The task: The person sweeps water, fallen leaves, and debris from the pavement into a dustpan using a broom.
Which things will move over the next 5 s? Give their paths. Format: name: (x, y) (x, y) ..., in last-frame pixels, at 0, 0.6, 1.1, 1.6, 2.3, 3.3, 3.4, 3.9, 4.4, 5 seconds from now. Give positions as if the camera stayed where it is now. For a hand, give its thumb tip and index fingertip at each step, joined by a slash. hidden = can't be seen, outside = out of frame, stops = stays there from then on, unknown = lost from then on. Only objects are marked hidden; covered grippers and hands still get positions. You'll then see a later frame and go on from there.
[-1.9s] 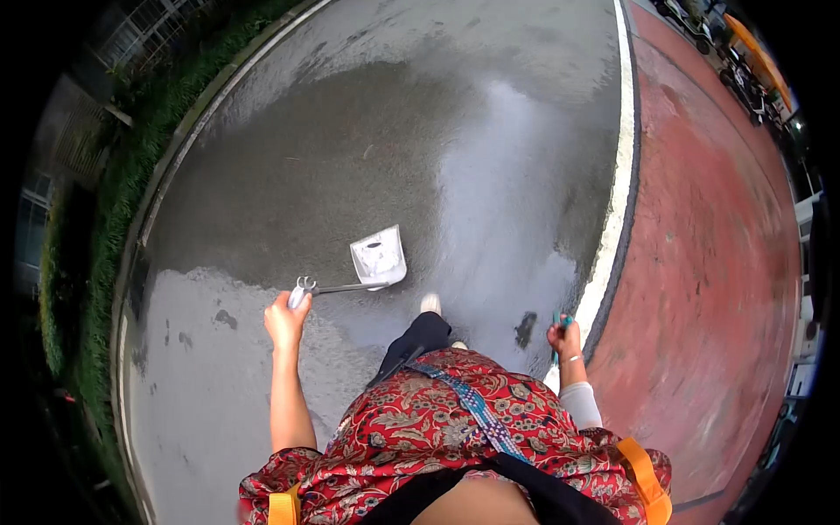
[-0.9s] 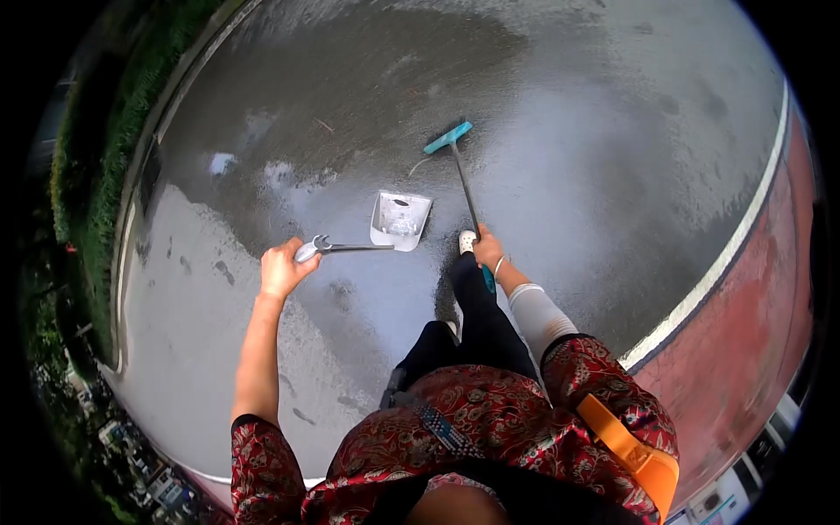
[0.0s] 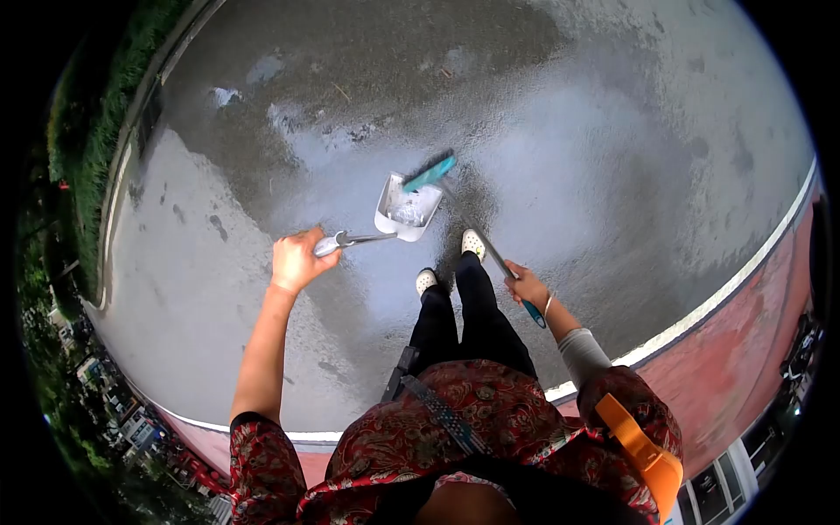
white long-handled dustpan: (406, 210) (401, 206) (394, 205) (374, 209) (361, 218) (282, 214) (271, 196) (240, 99) (225, 88) (235, 88)
teal broom with grey pole: (470, 226) (477, 204) (473, 205) (463, 179) (450, 219) (468, 164) (448, 148) (341, 81) (336, 76) (345, 101)
left hand: (335, 247)/(318, 245) (331, 251)/(315, 250) (326, 250)/(311, 250) (316, 261)/(303, 259) (315, 277)/(302, 275) (231, 308)/(219, 312) (221, 284)/(208, 288) (195, 140)/(189, 143) (190, 112)/(188, 109) (187, 142)/(179, 141)
right hand: (504, 280)/(500, 262) (486, 257)/(492, 242) (495, 262)/(496, 245) (482, 239)/(487, 214) (480, 265)/(480, 241) (491, 224)/(498, 199) (473, 207)/(480, 182) (350, 130)/(359, 111) (343, 119)/(355, 101) (365, 146)/(374, 128)

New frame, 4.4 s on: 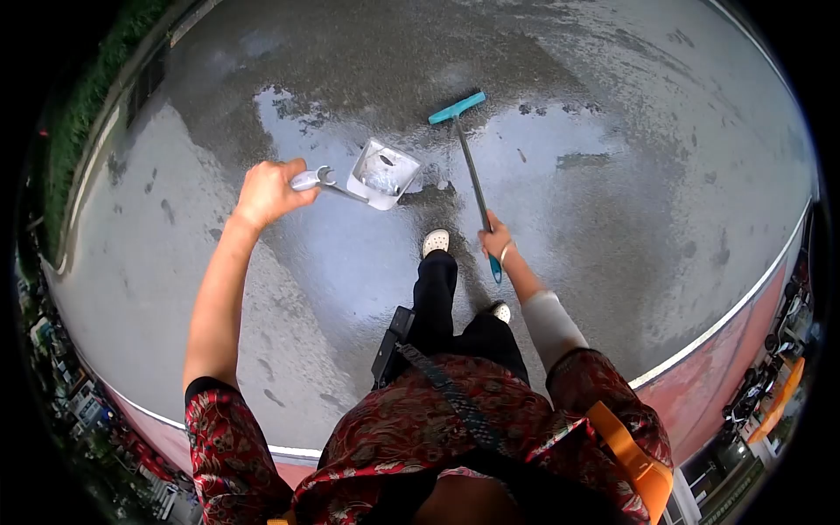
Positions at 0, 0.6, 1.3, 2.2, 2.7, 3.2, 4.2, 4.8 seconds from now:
white long-handled dustpan: (382, 176) (405, 188) (372, 236) (400, 274) (388, 266) stops
teal broom with grey pole: (472, 172) (485, 214) (438, 235) (462, 257) (447, 255) (448, 258) (437, 258) (447, 255)
left hand: (310, 189)/(301, 178) (312, 246)/(296, 241) (285, 247)/(275, 235) (325, 245)/(318, 229) (308, 245)/(298, 231) unknown
right hand: (479, 234)/(486, 210) (506, 281)/(507, 254) (414, 275)/(432, 260) (428, 310)/(447, 293) (422, 310)/(439, 293) (420, 309)/(439, 291) (414, 305)/(430, 288) (419, 308)/(437, 291)

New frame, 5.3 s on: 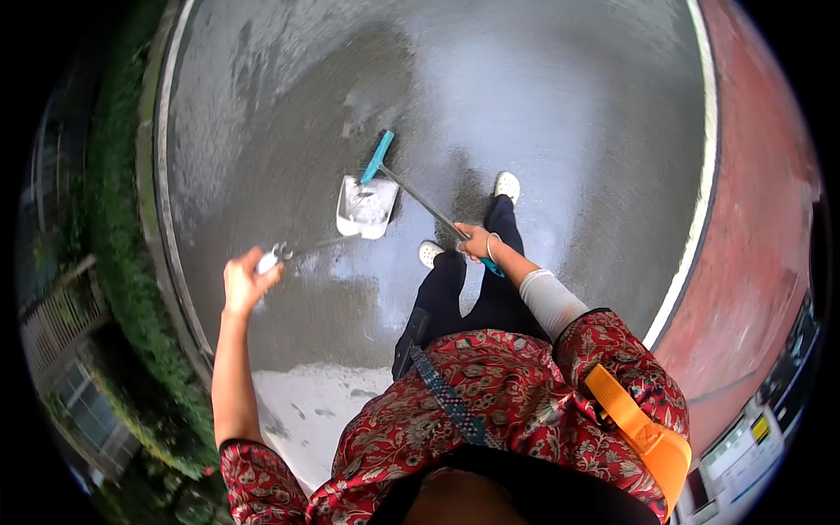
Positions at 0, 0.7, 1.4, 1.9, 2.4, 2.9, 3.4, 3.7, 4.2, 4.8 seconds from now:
white long-handled dustpan: (365, 209) (409, 234) outside outside hidden hidden hidden hidden hidden hidden
teal broom with grey pole: (420, 199) (573, 228) (650, 140) outside outside outside hidden hidden hidden hidden
left hand: (279, 268)/(259, 269) (278, 349)/(260, 364) outside unknown
right hand: (460, 249)/(454, 223) (560, 269)/(566, 255) (635, 144)/(639, 147) outside outside outside unknown

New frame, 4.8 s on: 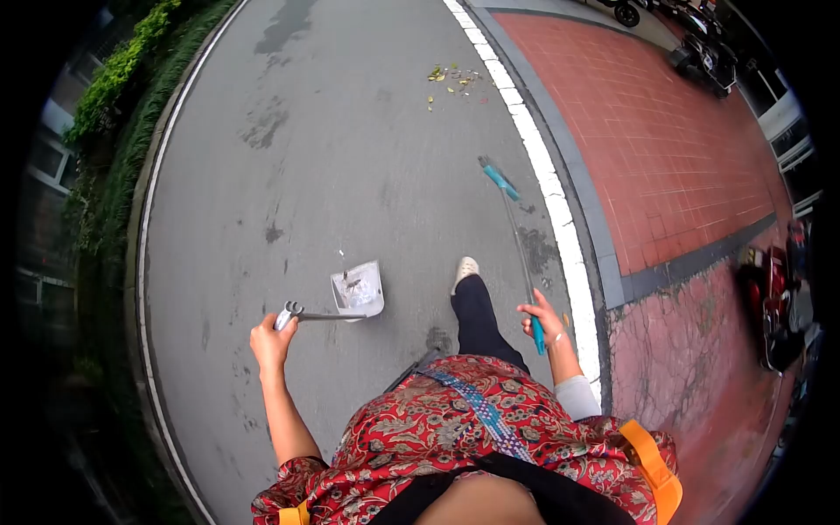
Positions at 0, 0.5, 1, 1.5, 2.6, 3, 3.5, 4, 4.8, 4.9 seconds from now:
white long-handled dustpan: (357, 293) (370, 120) (386, 42) (407, 19) (385, 2) (367, 12) (363, 17) outside outside outside
teal broom with grey pole: (517, 241) (440, 95) (437, 51) (432, 8) (465, 22) (437, 19) (426, 33) (458, 25) stops
pile of fallen leaves and debris: (453, 80) (453, 80) (453, 80) (453, 80) (453, 80) (453, 80) (453, 80) (451, 80) (437, 60) (438, 64)
left hand: (295, 322)/(279, 327) (303, 152)/(291, 161) (338, 44)/(329, 45) (374, 13)/(367, 11) (396, 3)/(389, 2) (391, 3)/(385, 4) (388, 3)/(383, 4) outside outside outside
right hand: (527, 305)/(532, 289) (460, 112)/(463, 114) (445, 54)/(447, 55) (443, 14)/(442, 17) (487, 20)/(486, 22) (456, 16)/(459, 18) (442, 29)/(444, 31) (480, 21)/(483, 24) (474, 25)/(479, 30) (466, 34)/(474, 36)

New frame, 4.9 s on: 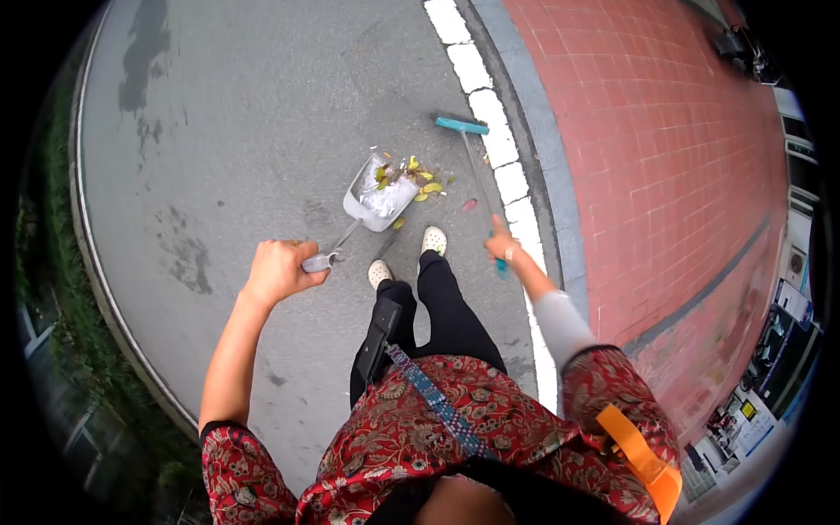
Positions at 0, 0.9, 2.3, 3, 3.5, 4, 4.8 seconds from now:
white long-handled dustpan: (381, 193) (319, 202) (387, 205) (399, 209) (391, 222) (354, 234) (280, 224)
teal broom with grey pole: (478, 182) (427, 240) (470, 239) (480, 240) (433, 277) (408, 279) (364, 254)
pile of fallen leaves and debris: (411, 177) (389, 189) (390, 194) (390, 194) (386, 203) (366, 205) (313, 199)
left hand: (319, 269)/(304, 261) (270, 251)/(260, 238) (266, 247)/(254, 240) (267, 246)/(254, 240) (267, 248)/(254, 241) (262, 255)/(251, 246) (215, 250)/(204, 241)
right hand: (485, 250)/(494, 222) (404, 294)/(408, 295) (477, 313)/(489, 288) (484, 309)/(493, 285) (445, 339)/(453, 314) (395, 344)/(412, 324) (377, 324)/(386, 298)

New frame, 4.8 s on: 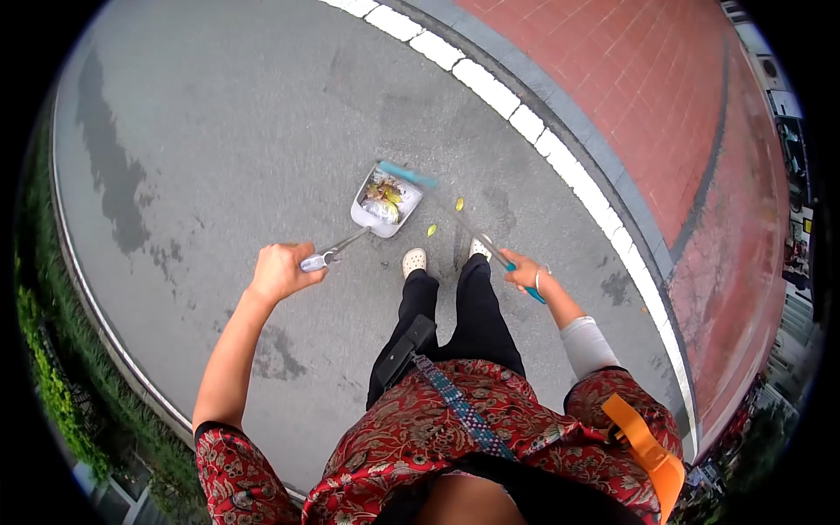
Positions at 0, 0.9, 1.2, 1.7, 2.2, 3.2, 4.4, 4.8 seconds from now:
white long-handled dustpan: (385, 202) (397, 198) (395, 201) (409, 214) (415, 224) (455, 250) (730, 380) (735, 395)
teal broom with grey pole: (459, 219) (440, 160) (472, 220) (458, 262) (451, 256) (467, 289) (622, 437) (624, 436)
pile of fallen leaves and debris: (385, 194) (392, 194) (391, 195) (398, 208) (402, 213) (430, 240) (703, 338) (715, 360)
left hand: (319, 268)/(303, 264) (323, 265)/(309, 261) (313, 268)/(299, 263) (311, 256)/(299, 250) (320, 257)/(310, 251) (360, 285)/(345, 274) (742, 359)/(747, 350) (750, 375)/(753, 368)
right hand: (508, 275)/(500, 251) (456, 213)/(460, 196) (522, 284)/(516, 256) (466, 320)/(471, 299) (461, 307)/(464, 281) (495, 353)/(494, 330) (619, 430)/(619, 429) (628, 429)/(629, 430)

